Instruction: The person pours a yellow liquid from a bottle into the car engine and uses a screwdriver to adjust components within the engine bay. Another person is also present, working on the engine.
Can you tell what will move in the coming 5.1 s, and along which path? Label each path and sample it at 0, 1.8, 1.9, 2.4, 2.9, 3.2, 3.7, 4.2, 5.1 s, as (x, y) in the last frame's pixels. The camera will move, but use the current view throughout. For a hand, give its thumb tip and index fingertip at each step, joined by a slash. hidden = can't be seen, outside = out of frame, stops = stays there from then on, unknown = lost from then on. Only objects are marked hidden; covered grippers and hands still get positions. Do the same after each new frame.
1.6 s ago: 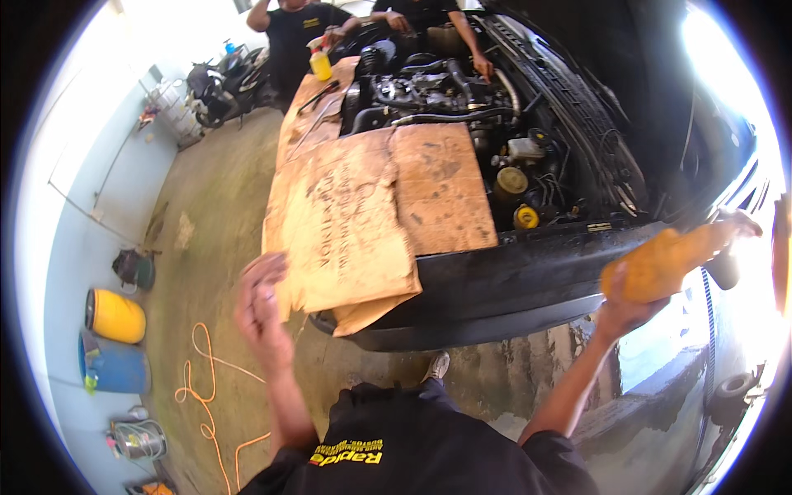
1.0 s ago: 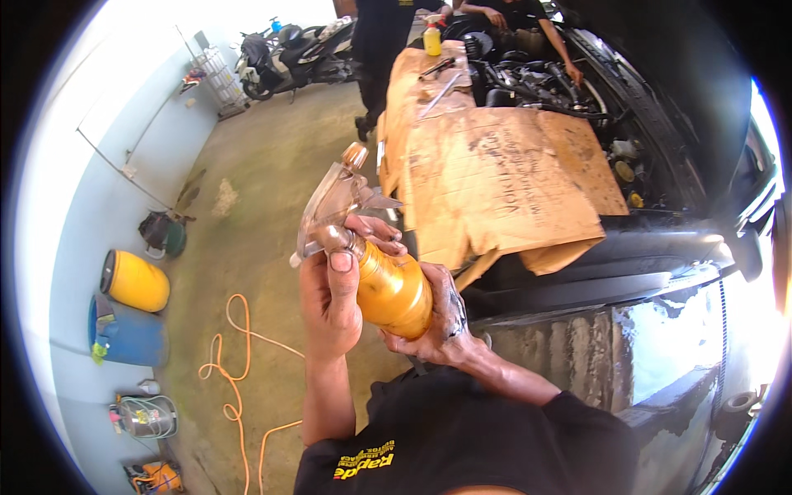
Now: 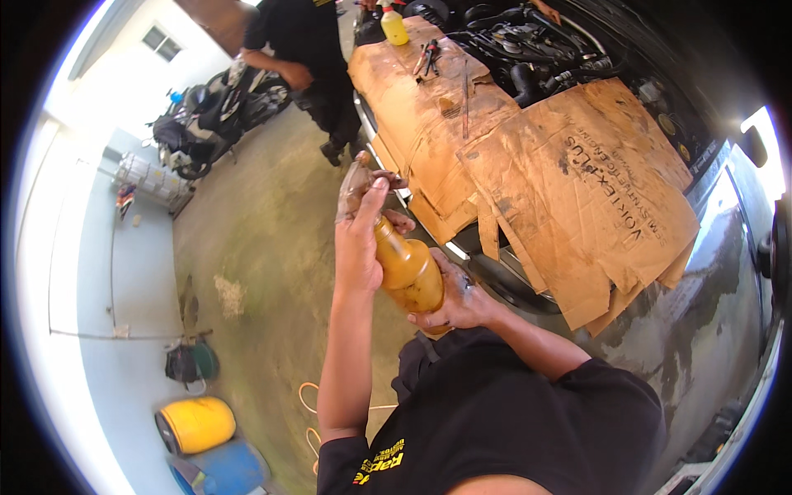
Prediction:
dirty amber spray bottle: (401, 257) (461, 85) (464, 82) (474, 80) (471, 76) (475, 61) (485, 87) stops
left hand: (378, 181)/(381, 168) (475, 53)/(473, 61) (477, 53)/(474, 61) (486, 50)/(482, 60) (484, 50)/(483, 65) (484, 43)/(489, 63) (448, 31)/(456, 35) (456, 18)/(464, 23) (486, 24)/(486, 27)
right hand: (412, 320)/(412, 258) (447, 102)/(484, 91) (452, 103)/(489, 81) (456, 94)/(496, 81) (460, 89)/(494, 72) (472, 75)/(490, 56) (481, 85)/(493, 80) stops

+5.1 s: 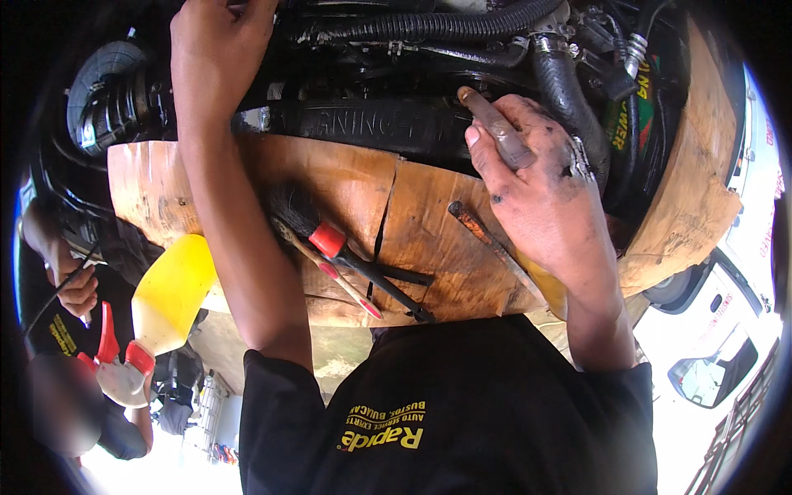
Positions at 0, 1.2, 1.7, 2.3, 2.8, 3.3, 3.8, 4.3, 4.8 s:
dirty amber spray bottle: (526, 210) (534, 212) (534, 209) (570, 251) (560, 260) (553, 271) (552, 270) (553, 262) (550, 260)
right hand: (500, 169)/(482, 135) (496, 169)/(476, 136) (484, 156)/(483, 135) (543, 178)/(551, 146) (537, 188)/(529, 159) (542, 187)/(531, 145) (540, 171)/(535, 123) (549, 163)/(532, 116) (544, 163)/(532, 120)

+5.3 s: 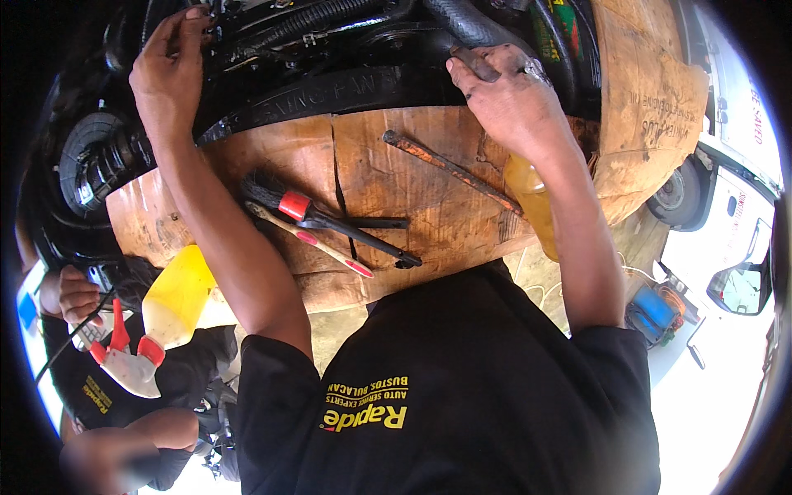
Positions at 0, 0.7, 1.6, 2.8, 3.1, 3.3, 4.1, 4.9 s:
dirty amber spray bottle: (526, 178) (525, 179) (525, 174) (505, 113) (506, 110) (509, 115) (516, 160) (530, 167)
left hand: (193, 18)/(196, 10) (195, 16)/(195, 10) (193, 25)/(194, 23) (194, 32)/(195, 29) (192, 33)/(195, 30) (192, 34)/(194, 31) (198, 26)/(199, 21) (285, 29)/(297, 10)
right hand: (484, 89)/(454, 57) (477, 96)/(453, 67) (487, 114)/(461, 82) (466, 97)/(467, 76) (464, 94)/(464, 73) (467, 101)/(467, 78) (473, 94)/(470, 77) (464, 88)/(457, 69)

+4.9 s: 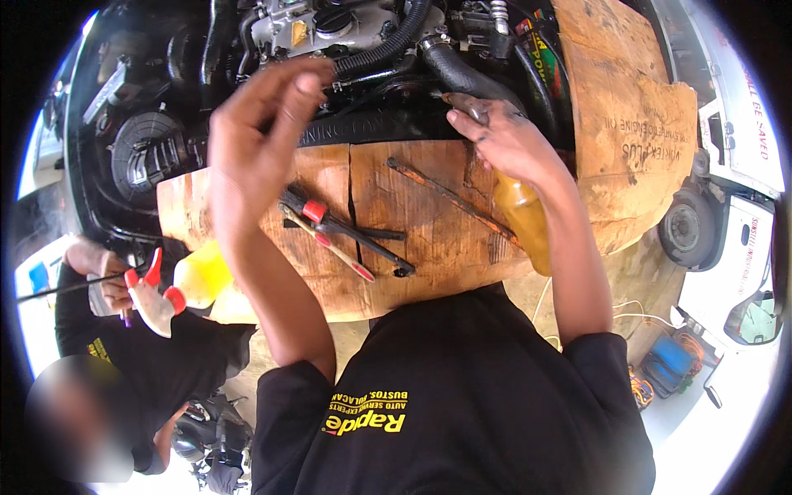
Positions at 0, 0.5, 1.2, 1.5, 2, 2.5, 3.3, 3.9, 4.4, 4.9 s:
dirty amber spray bottle: (517, 196) (506, 197) (506, 217) (502, 223) (505, 226) (504, 224) (507, 226) (507, 225) (513, 215) (515, 210)
left hand: (318, 79)/(326, 66) (454, 228)/(439, 200) (502, 160)/(480, 152) (494, 145)/(481, 145) (498, 143)/(483, 151) (501, 136)/(484, 139) (498, 137)/(486, 143) (498, 138)/(488, 141) (500, 130)/(491, 137) (502, 128)/(499, 146)
right hand: (458, 128)/(455, 114) (448, 114)/(445, 87) (505, 257)/(539, 195) (503, 271)/(536, 207) (506, 277)/(536, 212) (511, 275)/(532, 208) (507, 280)/(528, 215) (505, 274)/(529, 209) (513, 271)/(533, 201) (519, 287)/(538, 211)

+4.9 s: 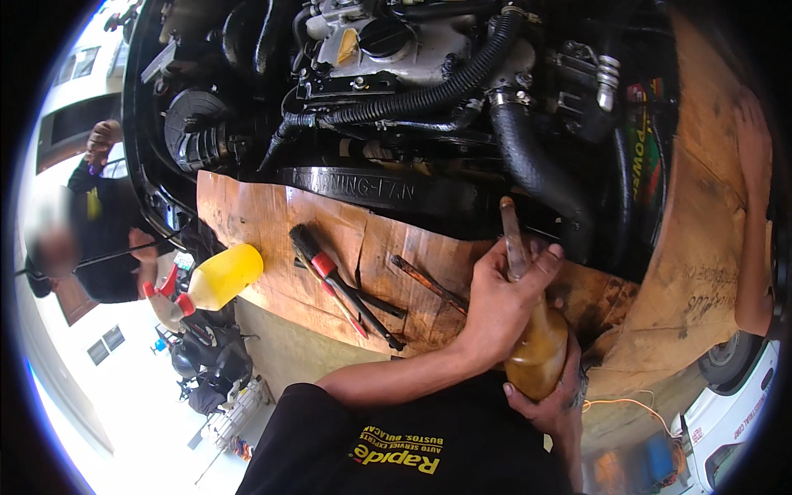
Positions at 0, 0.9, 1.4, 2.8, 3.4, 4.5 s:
dirty amber spray bottle: (535, 327) (539, 325) (534, 296) (566, 362) (585, 360) (538, 338)
left hand: (556, 241)/(545, 257) (559, 229)/(552, 246) (549, 205)/(538, 209) (580, 310)/(555, 252) (587, 314)/(567, 264) (561, 245)/(547, 262)
right hand: (508, 390)/(567, 324) (514, 370)/(567, 314) (511, 348)/(577, 291) (542, 396)/(607, 349) (545, 397)/(611, 353) (518, 374)/(574, 323)

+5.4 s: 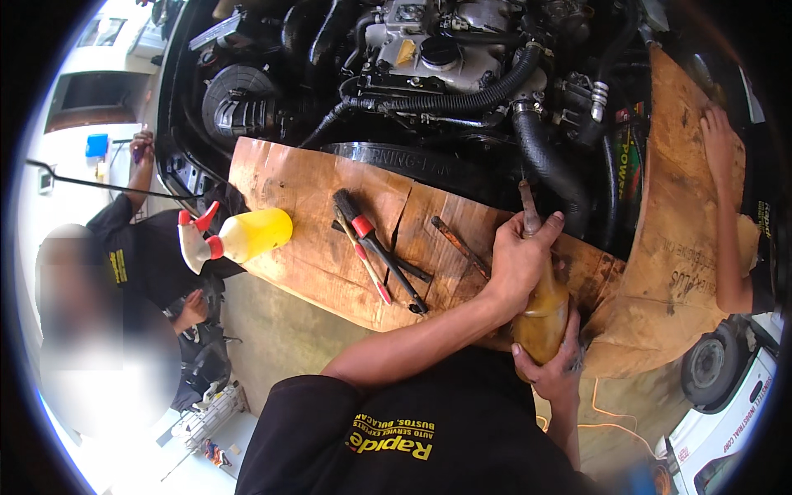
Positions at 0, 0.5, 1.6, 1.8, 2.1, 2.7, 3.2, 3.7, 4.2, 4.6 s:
dirty amber spray bottle: (542, 303) (540, 300) (534, 288) (530, 284) (529, 271) stops
left hand: (561, 213)/(553, 228) (561, 210)/(553, 226) (553, 204)/(547, 207) (554, 199)/(549, 200) (549, 190)/(543, 192) stops
right hand: (517, 350)/(569, 302) (516, 346)/(565, 295) (511, 334)/(559, 285) (510, 328)/(560, 280) (508, 322)/(562, 272) (510, 314)/(562, 268) (513, 313)/(562, 270) (514, 312)/(560, 270) (511, 317)/(563, 268) (510, 323)/(564, 272)

